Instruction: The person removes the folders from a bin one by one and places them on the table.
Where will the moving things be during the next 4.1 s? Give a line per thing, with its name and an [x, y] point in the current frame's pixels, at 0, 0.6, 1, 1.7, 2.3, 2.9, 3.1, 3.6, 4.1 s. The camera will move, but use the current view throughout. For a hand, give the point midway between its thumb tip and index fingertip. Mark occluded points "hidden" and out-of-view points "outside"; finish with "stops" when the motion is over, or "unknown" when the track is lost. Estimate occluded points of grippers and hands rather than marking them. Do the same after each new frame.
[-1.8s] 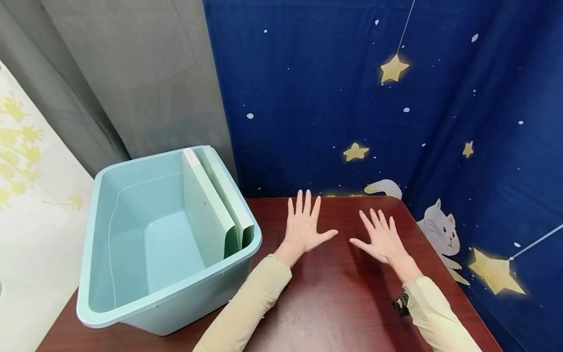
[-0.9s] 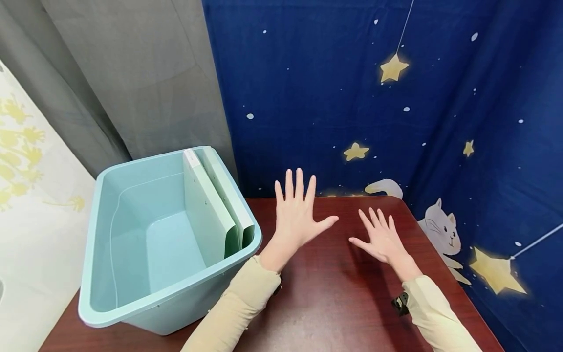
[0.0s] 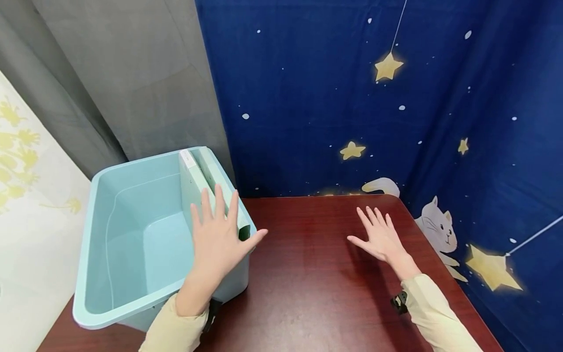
left hand: [245, 212] [212, 246] [204, 268] [192, 279] [185, 287] stops

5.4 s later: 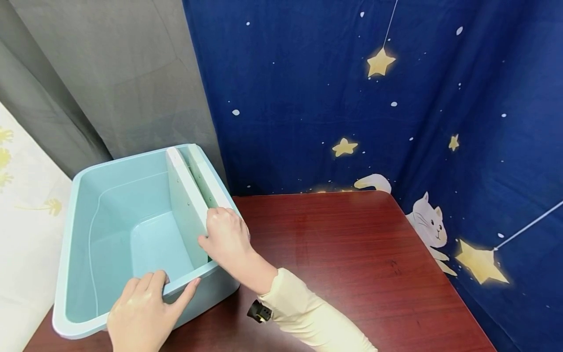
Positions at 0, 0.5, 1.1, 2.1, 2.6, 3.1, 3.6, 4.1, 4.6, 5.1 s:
pale green folder with label: [190, 204] [187, 206] [182, 204] [191, 193] [198, 185] [206, 177] [216, 170] [229, 161] [241, 154] [271, 143]
right hand: [202, 233] [200, 232] [203, 214] [227, 190] [241, 179] [259, 170] [276, 163] [294, 158] [318, 153] [349, 153]

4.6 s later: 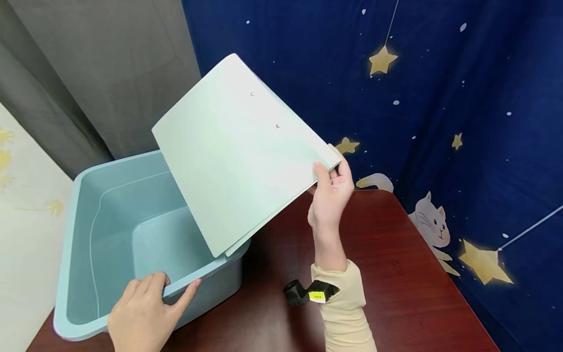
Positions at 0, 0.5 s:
pale green folder with label: [241, 154] [272, 142]
right hand: [319, 152] [350, 152]

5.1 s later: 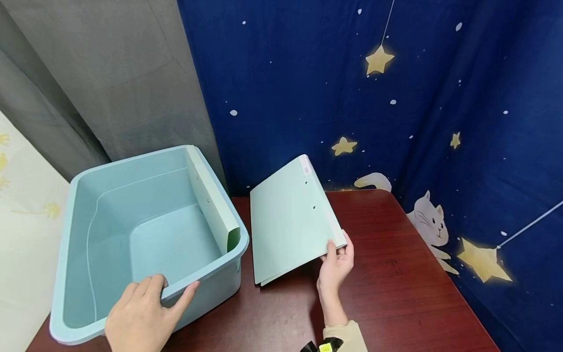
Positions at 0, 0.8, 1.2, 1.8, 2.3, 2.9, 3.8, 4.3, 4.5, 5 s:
pale green folder with label: [294, 222] [288, 226] [288, 229] [284, 231] [283, 235] stops
right hand: [333, 236] [327, 242] [324, 245] [321, 247] [321, 250] [322, 251] [324, 254] [321, 245] [317, 239] [301, 227]

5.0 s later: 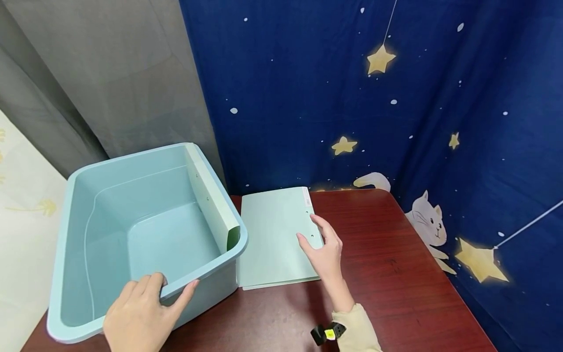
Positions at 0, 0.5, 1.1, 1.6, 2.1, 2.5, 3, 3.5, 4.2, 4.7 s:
pale green folder: [210, 198] [210, 198] [210, 198] [210, 198] [210, 198] [210, 198] [210, 198] [210, 198] [206, 199] [190, 205]
right hand: [301, 226] [284, 214] [256, 215] [239, 217] [228, 219] [224, 223] [222, 224] [218, 223] [222, 218] [222, 217]

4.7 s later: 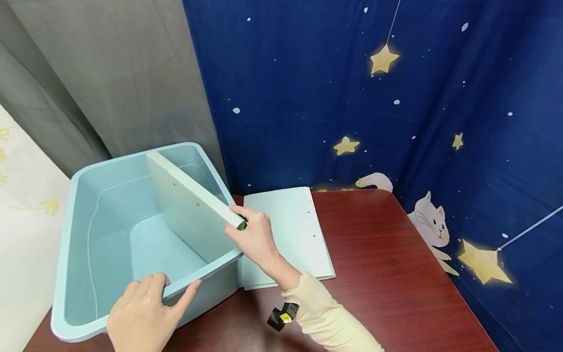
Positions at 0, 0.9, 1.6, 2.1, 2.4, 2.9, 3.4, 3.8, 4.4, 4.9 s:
pale green folder: [193, 205] [198, 196] [207, 182] [217, 172] [229, 164] [245, 154] [281, 143] [302, 154] [316, 169] [328, 181]
right hand: [224, 217] [238, 198] [258, 182] [276, 173] [290, 168] [316, 161] [353, 161] [365, 166] [375, 179] [383, 187]

